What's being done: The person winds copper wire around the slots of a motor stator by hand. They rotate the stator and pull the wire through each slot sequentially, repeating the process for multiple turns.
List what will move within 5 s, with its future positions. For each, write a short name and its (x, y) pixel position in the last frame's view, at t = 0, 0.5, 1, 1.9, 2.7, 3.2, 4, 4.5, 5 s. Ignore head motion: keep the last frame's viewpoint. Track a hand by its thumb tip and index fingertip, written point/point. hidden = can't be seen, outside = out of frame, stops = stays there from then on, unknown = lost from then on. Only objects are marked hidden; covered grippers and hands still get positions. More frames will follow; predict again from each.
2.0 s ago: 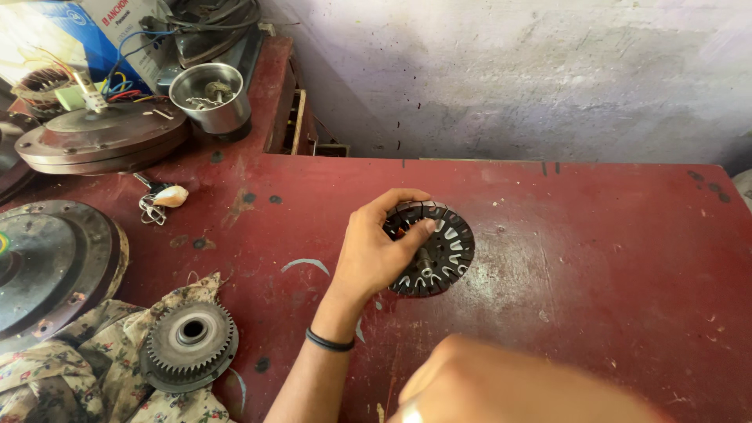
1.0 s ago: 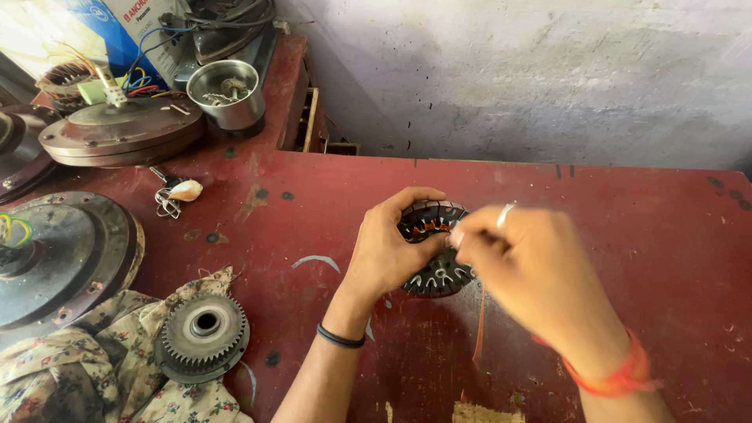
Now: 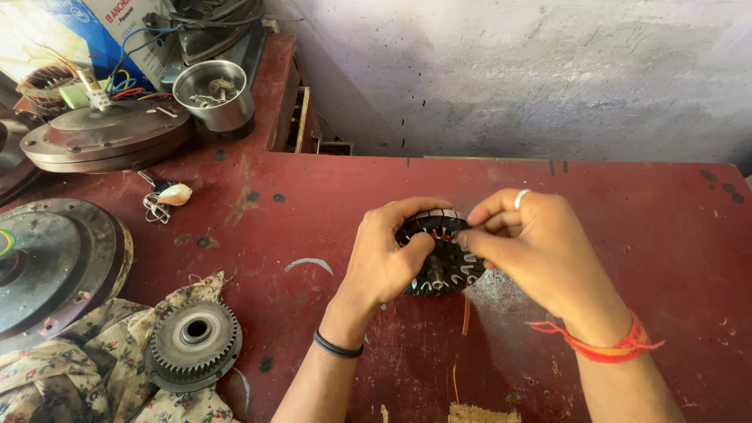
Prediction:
thin copper wire: (465, 315) (464, 319) (460, 330) (473, 337) (489, 364) (461, 343) (425, 317) (421, 319) hidden
left hand: (423, 239)/(444, 209) (424, 229)/(437, 213) (434, 224)/(428, 212) (434, 234)/(438, 200) (441, 226)/(436, 209) (439, 222)/(437, 205) (434, 224)/(439, 207) (436, 226)/(434, 204) (435, 223)/(430, 210)
right hand: (466, 240)/(469, 229) (461, 246)/(467, 242) (462, 238)/(460, 229) (451, 253)/(454, 256) (470, 292)/(463, 293) (400, 415)/(437, 414) (453, 223)/(447, 218) (450, 224)/(445, 223) (459, 221)/(448, 219)

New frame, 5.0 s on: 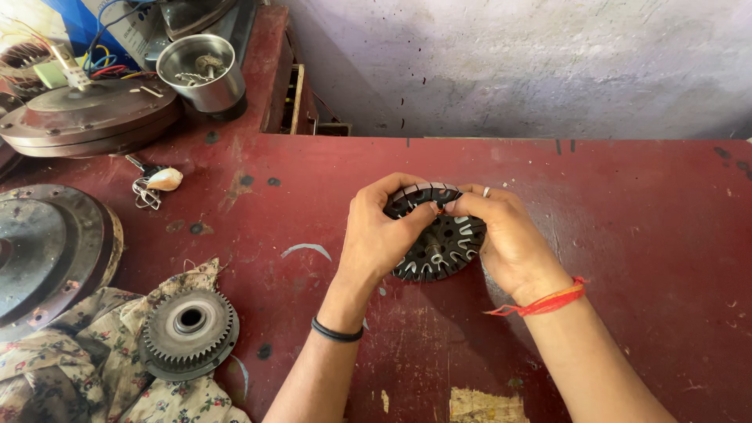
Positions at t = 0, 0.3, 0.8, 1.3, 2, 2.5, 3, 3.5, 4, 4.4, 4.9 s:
black slotted motor stator: (436, 233) (435, 233) (434, 232) (424, 232) (431, 228) (427, 234) (433, 235) (437, 231) (450, 241) (452, 244) (446, 244)
thin copper wire: hidden hidden hidden hidden (375, 362) (443, 303) (441, 329) (441, 365) (466, 308) (472, 318) (472, 320)
left hand: (432, 207)/(427, 193) (436, 209)/(431, 197) (437, 209)/(434, 188) (432, 207)/(431, 185) (433, 210)/(431, 189) (424, 209)/(433, 183) (429, 218)/(435, 194) (448, 226)/(431, 198) (463, 242)/(452, 210) (459, 235)/(450, 217) (449, 231)/(446, 220)
right hand: (457, 204)/(445, 203) (457, 204)/(450, 205) (473, 200)/(475, 182) (442, 232)/(439, 219) (398, 332)/(403, 328) (441, 204)/(447, 196) (457, 253)/(452, 242) (451, 290)/(441, 282) (467, 197)/(464, 185) (474, 198)/(475, 188) (477, 208)/(473, 199)

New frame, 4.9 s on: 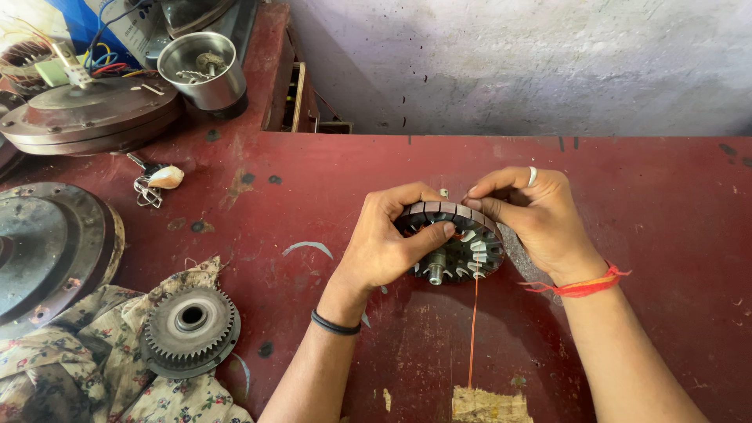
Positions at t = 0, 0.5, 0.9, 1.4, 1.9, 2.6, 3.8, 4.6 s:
black slotted motor stator: (448, 241) (451, 241) (447, 239) (433, 231) (436, 226) (432, 230) (424, 232) (437, 233)
thin copper wire: (474, 317) (476, 318) (460, 319) (449, 329) hidden hidden (432, 315) (446, 314)
left hand: (450, 228)/(447, 217) (449, 232)/(459, 212) (437, 220)/(447, 218) (423, 198)/(432, 205) (438, 204)/(439, 183) (435, 207)/(431, 188) (421, 205)/(418, 187) (441, 209)/(437, 190)
right hand: (478, 205)/(475, 196) (473, 206)/(470, 198) (490, 185)/(489, 179) (430, 282)/(447, 289) (401, 337)/(412, 335) outside (447, 228)/(436, 195) (455, 206)/(452, 203)

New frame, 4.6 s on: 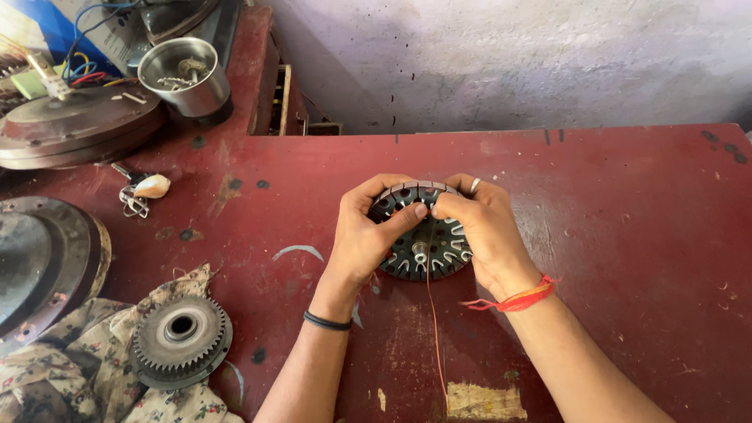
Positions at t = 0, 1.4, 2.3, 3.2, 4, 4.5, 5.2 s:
black slotted motor stator: (422, 231) (428, 233) (425, 234) (425, 240) (436, 225) (455, 233) (458, 240)
thin copper wire: (434, 313) hidden (444, 309) (515, 390) (465, 356) (512, 349) outside
left hand: (424, 208)/(420, 189) (432, 211)/(425, 195) (435, 214)/(429, 197) (422, 210)/(417, 196) (435, 198)/(423, 184) (455, 204)/(447, 186) (466, 217)/(459, 198)
right hand: (439, 204)/(436, 202) outside (431, 242)/(450, 241) (455, 333)/(487, 328) outside/(421, 404) outside outside

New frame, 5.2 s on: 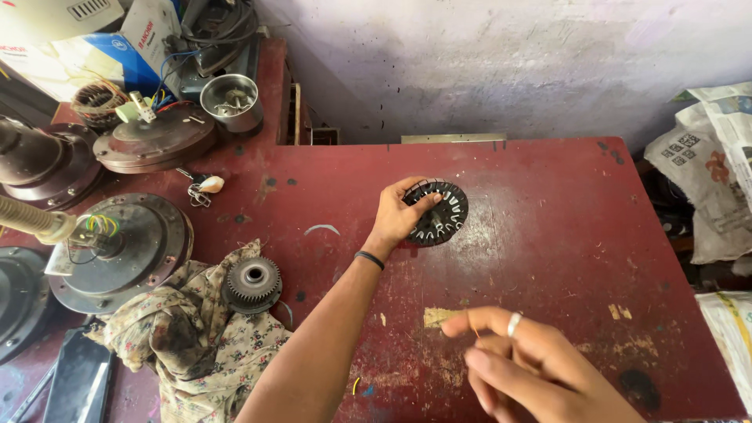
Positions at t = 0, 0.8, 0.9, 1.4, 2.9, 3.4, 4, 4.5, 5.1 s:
black slotted motor stator: (434, 213) (431, 216) (432, 216) (437, 214) (433, 218) (427, 218) (419, 221) (422, 217) (430, 218)
left hand: (438, 199)/(434, 188) (434, 200)/(429, 184) (432, 199)/(427, 180) (435, 194)/(429, 180) (432, 196)/(430, 178) (416, 194)/(420, 180) (409, 190)/(419, 189) (419, 178)/(427, 190) (433, 199)/(433, 185)
right hand: (480, 352)/(460, 333) (441, 219)/(441, 218) (443, 221)/(441, 218) (437, 187)/(435, 180) (438, 178)/(439, 174) (446, 202)/(444, 198) (438, 197)/(438, 195) (441, 228)/(437, 229) (441, 266)/(433, 274)

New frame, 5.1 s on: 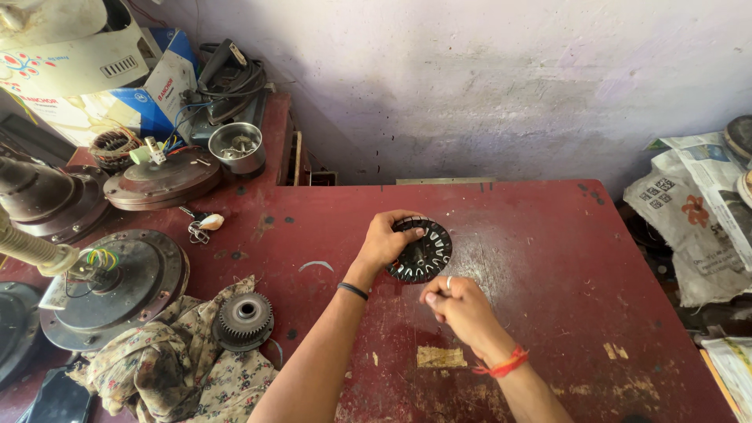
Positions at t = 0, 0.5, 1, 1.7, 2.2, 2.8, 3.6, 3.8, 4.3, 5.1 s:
left hand: (421, 232)/(420, 218) (423, 233)/(417, 219) (423, 231)/(418, 219) (423, 233)/(418, 221) (419, 227)/(417, 224) (419, 233)/(422, 216) (424, 238)/(416, 208) (423, 238)/(411, 208) (411, 237)/(407, 220) (410, 210)/(416, 222)
right hand: (428, 298)/(421, 305) (403, 391)/(400, 392) (488, 354)/(464, 323) (422, 246)/(425, 250) (425, 241)/(422, 245) (428, 280)/(427, 282) (421, 211)/(430, 208) (421, 212)/(428, 211) (435, 226)/(433, 221) (437, 267)/(435, 262)

